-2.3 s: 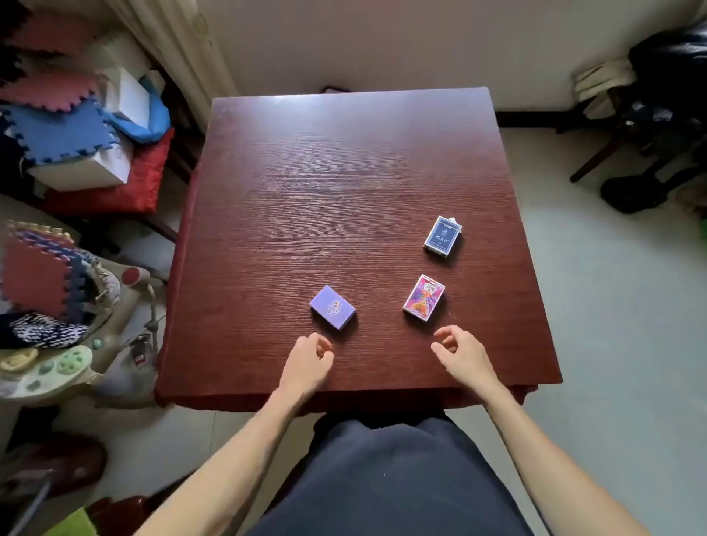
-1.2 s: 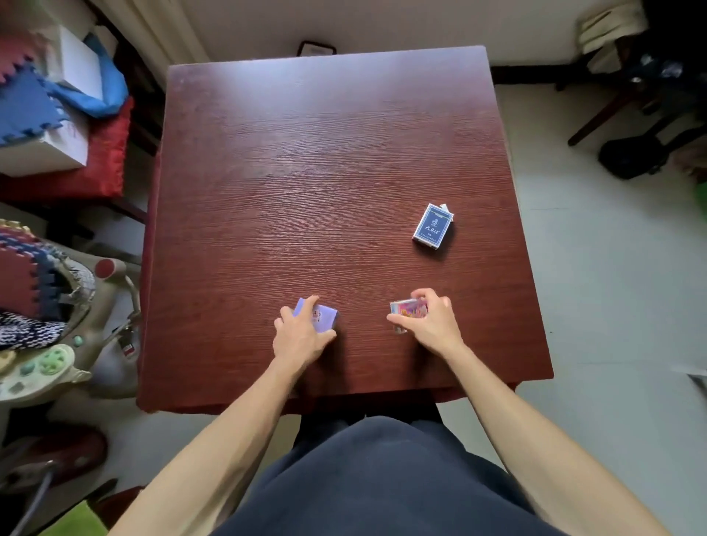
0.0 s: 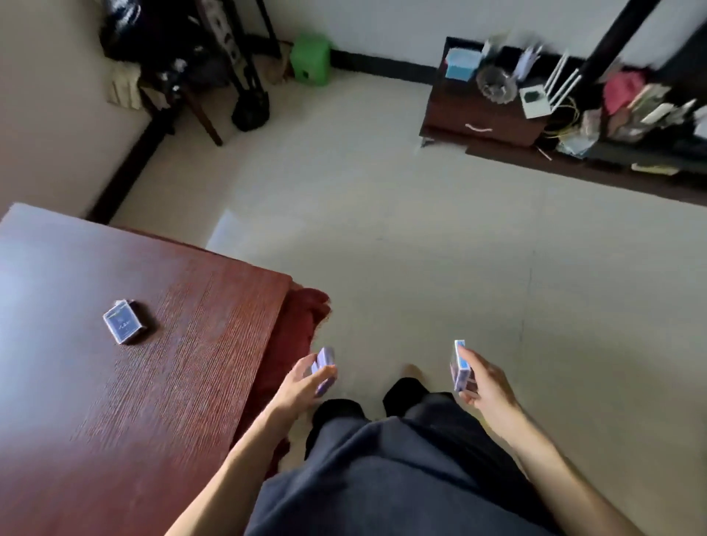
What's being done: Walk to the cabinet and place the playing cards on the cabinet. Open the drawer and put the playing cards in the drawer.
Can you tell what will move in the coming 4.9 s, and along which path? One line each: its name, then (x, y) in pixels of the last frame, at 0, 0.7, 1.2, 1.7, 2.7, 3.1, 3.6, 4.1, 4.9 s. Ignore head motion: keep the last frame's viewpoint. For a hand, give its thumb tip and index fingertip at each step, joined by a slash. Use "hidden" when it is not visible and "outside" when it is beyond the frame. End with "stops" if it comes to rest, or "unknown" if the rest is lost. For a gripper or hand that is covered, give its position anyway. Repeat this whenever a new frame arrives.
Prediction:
purple card deck: (324, 368) (421, 263) (446, 171) (514, 101) outside outside (480, 44) (452, 84) (450, 95)
pink illustrated card deck: (461, 366) (525, 299) (540, 230) (598, 161) (568, 40) (565, 8) (517, 34) (475, 84) (465, 96)
left hand: (338, 369)/(330, 363) (424, 272)/(426, 274) (451, 166)/(450, 176) (515, 102)/(517, 108) outside outside/(499, 2) (483, 47)/(471, 40) (450, 90)/(451, 78) (447, 104)/(451, 85)
right hand: (457, 353)/(459, 375) (528, 287)/(512, 300) (546, 215)/(532, 232) (608, 144)/(588, 169) (581, 21)/(566, 46) outside/(562, 13) (510, 29)/(516, 36) (477, 90)/(480, 85) (468, 100)/(466, 94)

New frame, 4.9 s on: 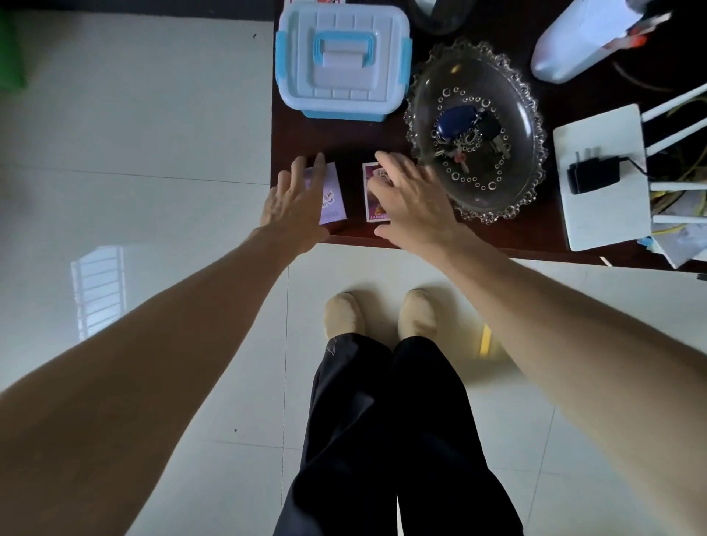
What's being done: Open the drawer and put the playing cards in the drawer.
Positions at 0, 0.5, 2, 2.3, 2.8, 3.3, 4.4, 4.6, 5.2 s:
dark wooden drawer: (443, 250) (443, 250) (431, 265) (431, 266) (426, 284) (419, 312) (408, 345) stops
left hand: (325, 236)/(320, 157) (383, 275)/(386, 280) (365, 262)/(369, 266) (365, 265)/(370, 270) (363, 288)/(369, 292) (362, 321)/(364, 322) (338, 327)/(340, 339) (331, 265)/(308, 255) (346, 209)/(304, 169)
right hand: (387, 226)/(378, 194) (425, 300)/(439, 268) (503, 273)/(482, 289) (499, 277)/(484, 291) (496, 303)/(483, 316) (488, 335)/(477, 349) (438, 329)/(444, 348) (396, 263)/(401, 245) (396, 214)/(375, 166)

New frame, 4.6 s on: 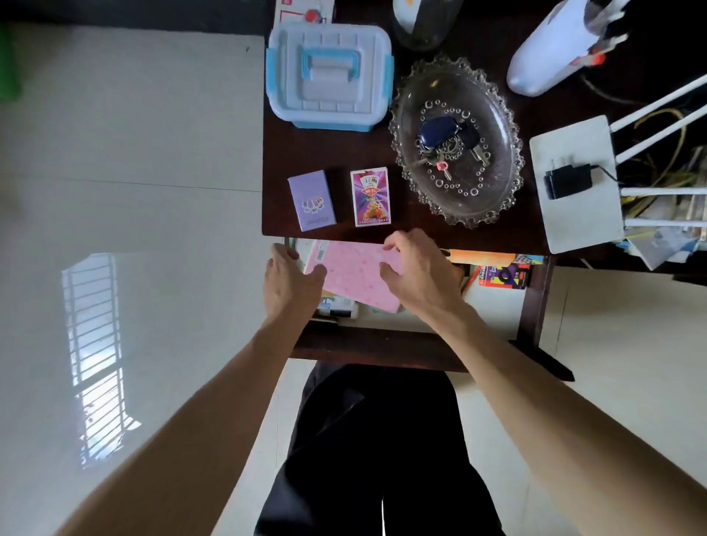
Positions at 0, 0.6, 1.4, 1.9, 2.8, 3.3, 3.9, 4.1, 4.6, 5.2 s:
purple card deck: (313, 200) (314, 194) (373, 324) (413, 322) (416, 321) (414, 309) (416, 310) (421, 309) (476, 324) (496, 324)
pink illustrated card deck: (371, 197) (363, 198) (451, 322) (503, 300) (507, 298) (511, 303) stops
left hand: (321, 269)/(298, 259) (335, 215)/(295, 177) (387, 348)/(367, 297) (415, 344)/(420, 293) (412, 343)/(417, 285) (401, 331)/(404, 292) (402, 332)/(408, 295) (408, 336)/(415, 290) (404, 366)/(391, 345) (404, 367)/(395, 348)
right hand: (383, 266)/(388, 249) (383, 220)/(362, 174) (428, 336)/(466, 309) (481, 300)/(505, 296) (483, 307)/(501, 304) (420, 306)/(429, 294) (396, 313)/(419, 296) (399, 309)/(424, 297) (457, 328)/(491, 321) (481, 329)/(503, 334)

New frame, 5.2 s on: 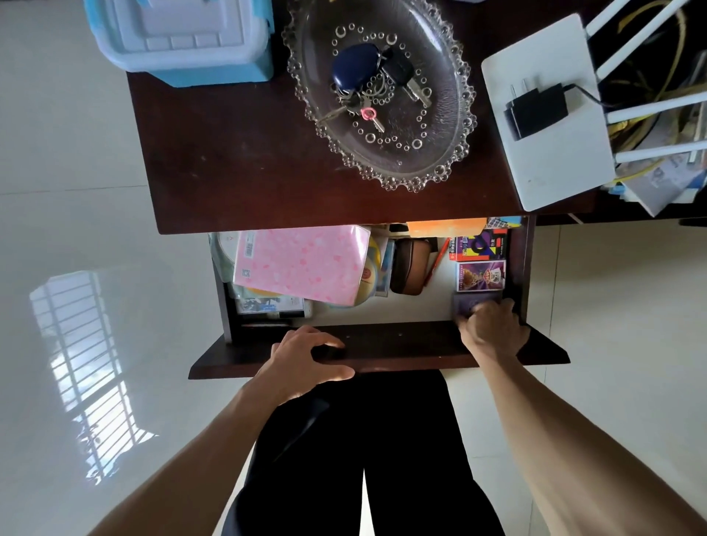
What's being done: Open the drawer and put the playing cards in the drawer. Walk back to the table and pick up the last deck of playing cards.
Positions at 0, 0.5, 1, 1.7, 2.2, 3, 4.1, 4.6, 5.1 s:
purple card deck: (473, 304) (471, 303) (469, 304) (506, 339) (506, 339) (506, 339) hidden hidden hidden
left hand: (357, 374)/(347, 351) (357, 376)/(345, 350) (356, 377)/(346, 349) outside unknown
right hand: (455, 312)/(483, 314) (464, 314)/(499, 293) (457, 318)/(480, 278) (555, 528)/(533, 498) unknown

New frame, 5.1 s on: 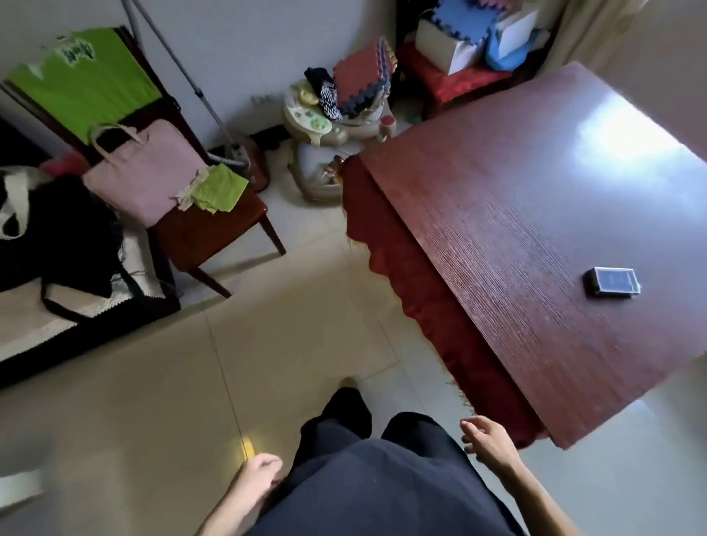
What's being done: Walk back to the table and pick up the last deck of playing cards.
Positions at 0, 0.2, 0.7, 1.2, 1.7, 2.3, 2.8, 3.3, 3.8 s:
dark blue card deck: (614, 282) (614, 282) (614, 282) (614, 282) (616, 282) (591, 279) (559, 311) (520, 334) (393, 452)
left hand: (279, 465)/(283, 466) (295, 369)/(299, 372) (379, 296)/(381, 298) (414, 251)/(414, 255) (420, 238)/(418, 242) (416, 244)/(415, 248) (398, 257)/(400, 260) (370, 244)/(369, 248) (399, 292)/(396, 288)
right hand: (466, 430)/(462, 433) (472, 447)/(466, 450) (481, 402)/(474, 402) (554, 303)/(553, 302) (593, 281)/(640, 271) (577, 274)/(616, 267) (544, 289)/(573, 302) (517, 312)/(531, 328) (400, 433)/(401, 453)

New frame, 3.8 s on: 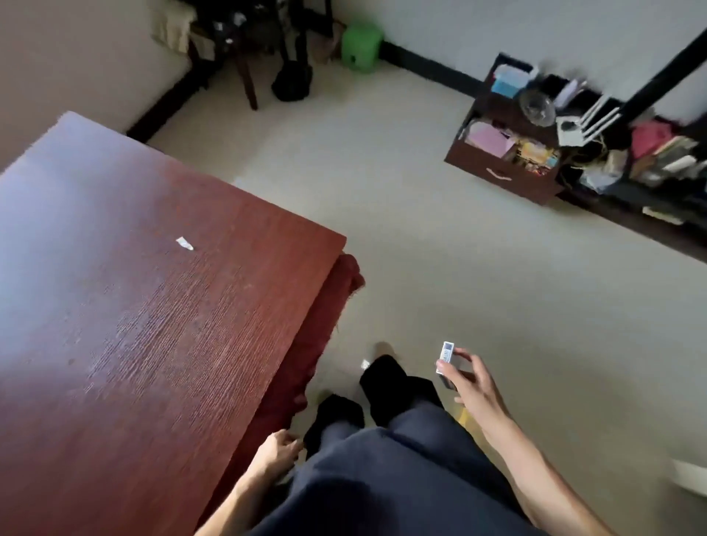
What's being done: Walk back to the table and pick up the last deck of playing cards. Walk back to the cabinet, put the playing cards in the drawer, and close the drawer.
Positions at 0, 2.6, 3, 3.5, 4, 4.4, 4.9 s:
dark blue card deck: (446, 361) (652, 100) (649, 85) (650, 67) (599, 104) (555, 153) (537, 179)
left hand: (299, 444)/(298, 452) (521, 103)/(530, 99) (560, 45)/(556, 53) (569, 39)/(565, 48) (547, 75)/(546, 79) (511, 130)/(510, 134) (491, 152)/(487, 159)
right hand: (437, 368)/(445, 356) (655, 88)/(658, 86) (650, 69)/(651, 76) (651, 49)/(653, 61) (595, 91)/(600, 100) (550, 146)/(559, 150) (531, 174)/(544, 175)

